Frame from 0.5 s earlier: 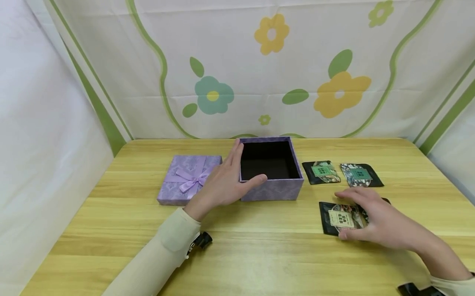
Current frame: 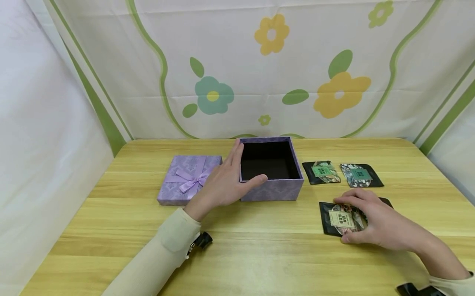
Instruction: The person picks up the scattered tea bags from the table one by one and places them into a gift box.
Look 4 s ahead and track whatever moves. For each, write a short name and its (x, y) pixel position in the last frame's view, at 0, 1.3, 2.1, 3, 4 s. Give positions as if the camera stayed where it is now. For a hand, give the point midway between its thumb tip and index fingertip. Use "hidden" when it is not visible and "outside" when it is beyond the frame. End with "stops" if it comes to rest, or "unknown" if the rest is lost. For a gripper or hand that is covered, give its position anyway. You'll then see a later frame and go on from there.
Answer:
black tea bag with cream label: (342, 220) (341, 215) (342, 198) (337, 174) (313, 154)
right hand: (338, 221) (336, 215) (338, 198) (334, 174) (311, 155)

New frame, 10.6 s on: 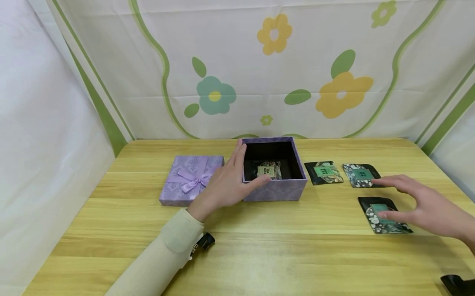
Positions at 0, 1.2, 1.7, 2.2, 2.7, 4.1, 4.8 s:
black tea bag with teal label: (384, 215) (382, 214) (382, 211) (382, 212) (381, 209) (359, 175) (344, 161)
right hand: (378, 199) (380, 215) (379, 213) (378, 213) (378, 209) (358, 174) (342, 160)

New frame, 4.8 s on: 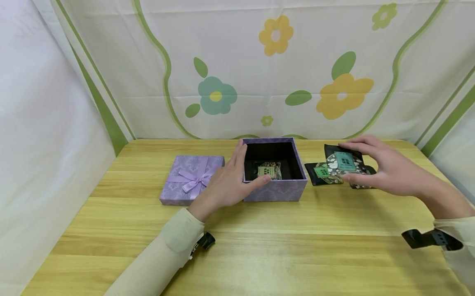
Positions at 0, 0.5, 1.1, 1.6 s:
black tea bag with teal label: (345, 161) (331, 153) (315, 146) (295, 145)
right hand: (342, 161) (329, 154) (312, 146) (293, 144)

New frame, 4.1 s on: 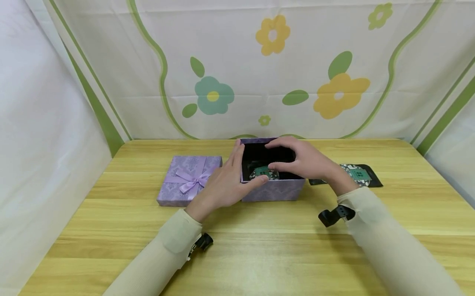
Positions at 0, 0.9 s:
right hand: (269, 156) (318, 161)

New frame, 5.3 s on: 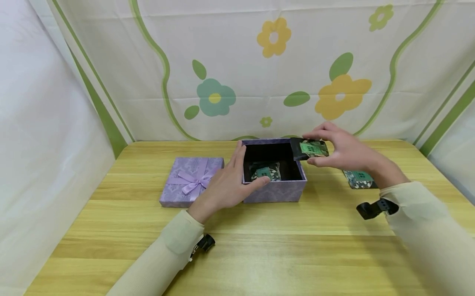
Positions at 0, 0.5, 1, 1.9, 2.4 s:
black tea bag with green label: (310, 149) (289, 152) (276, 155) (268, 166) (266, 173)
right hand: (306, 149) (285, 152) (272, 156) (266, 166) (267, 163)

